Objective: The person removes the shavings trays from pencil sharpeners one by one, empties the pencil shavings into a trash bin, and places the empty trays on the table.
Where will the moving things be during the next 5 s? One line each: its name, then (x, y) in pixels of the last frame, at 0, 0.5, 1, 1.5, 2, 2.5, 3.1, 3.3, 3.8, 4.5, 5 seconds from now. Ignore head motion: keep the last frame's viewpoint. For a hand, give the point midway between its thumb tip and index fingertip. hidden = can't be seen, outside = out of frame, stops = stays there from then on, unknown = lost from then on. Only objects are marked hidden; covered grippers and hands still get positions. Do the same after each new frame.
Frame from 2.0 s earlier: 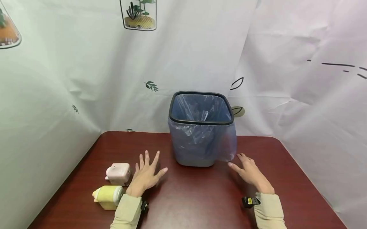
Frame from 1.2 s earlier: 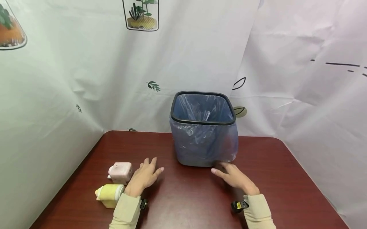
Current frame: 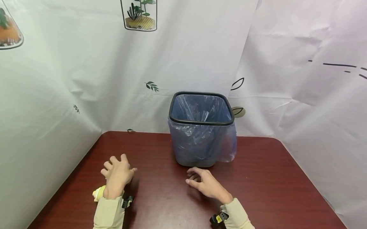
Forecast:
pink pencil sharpener: (120, 172) (125, 170) (129, 170) (141, 169) (161, 171) (169, 174) (170, 177) (171, 177) (170, 179) stops
clear plastic shavings tray: hidden hidden hidden (148, 176) (168, 180) (176, 183) stops
left hand: (125, 166) (119, 172) (124, 168) (137, 165) (158, 166) (168, 170) (169, 173) (170, 174) (169, 175) (166, 175) (165, 174)
right hand: (183, 180) (173, 187) (170, 188) (171, 185) (170, 182) (169, 184) (171, 187) stops

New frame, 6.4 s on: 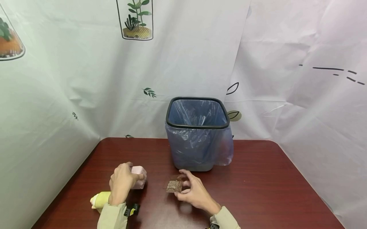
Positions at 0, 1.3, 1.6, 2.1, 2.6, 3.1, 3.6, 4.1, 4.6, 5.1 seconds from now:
pink pencil sharpener: (138, 176) (126, 177) (126, 178) (126, 177) (116, 182) stops
clear plastic shavings tray: (175, 184) (178, 182) (179, 180) (183, 177) (187, 174) (193, 171) (194, 170) (195, 171) (201, 171) (204, 172)
left hand: (133, 172) (121, 176) (120, 177) (121, 176) (121, 176) (121, 174) (126, 163) (146, 149) (158, 140) (164, 134)
right hand: (173, 186) (176, 184) (178, 182) (184, 179) (188, 176) (194, 172) (195, 171) (196, 172) (203, 173) (206, 174)

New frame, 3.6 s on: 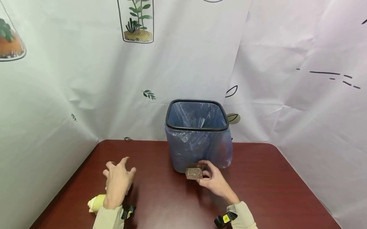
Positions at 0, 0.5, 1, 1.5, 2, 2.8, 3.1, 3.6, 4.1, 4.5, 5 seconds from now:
clear plastic shavings tray: (194, 172) (195, 173) (201, 173) (204, 174) (203, 175) (205, 175) (204, 174) (206, 174) (211, 169) (213, 166) (214, 158)
left hand: (126, 164) (146, 151) (158, 142) (164, 135) (170, 128) (170, 125) (165, 117) (171, 120) stops
right hand: (195, 173) (196, 174) (202, 175) (205, 176) (206, 176) (206, 176) (206, 176) (207, 176) (213, 171) (216, 167) (217, 158)

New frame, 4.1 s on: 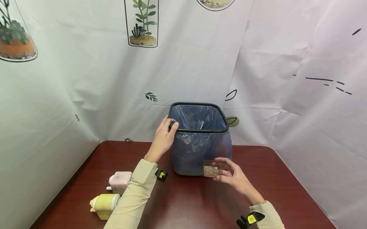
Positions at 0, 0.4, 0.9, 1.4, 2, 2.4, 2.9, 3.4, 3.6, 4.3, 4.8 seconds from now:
clear plastic shavings tray: (212, 169) (214, 166) (216, 158) (214, 151) (213, 139) (213, 132) (213, 123) (210, 117) (211, 116) (213, 115) (213, 113)
right hand: (214, 171) (217, 167) (218, 158) (217, 151) (217, 139) (217, 132) (216, 123) (214, 116) (214, 115) (213, 114) (215, 111)

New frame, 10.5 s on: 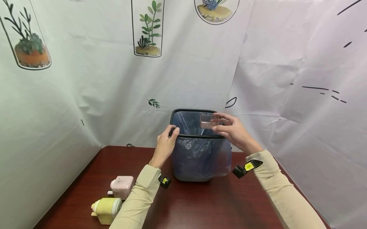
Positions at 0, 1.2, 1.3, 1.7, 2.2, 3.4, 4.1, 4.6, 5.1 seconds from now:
clear plastic shavings tray: (209, 122) (211, 132) (211, 133) (210, 137) (211, 142) (210, 149) (212, 155) (210, 161) (210, 166)
right hand: (212, 121) (214, 132) (214, 133) (213, 137) (214, 142) (213, 151) (214, 156) (212, 162) (212, 167)

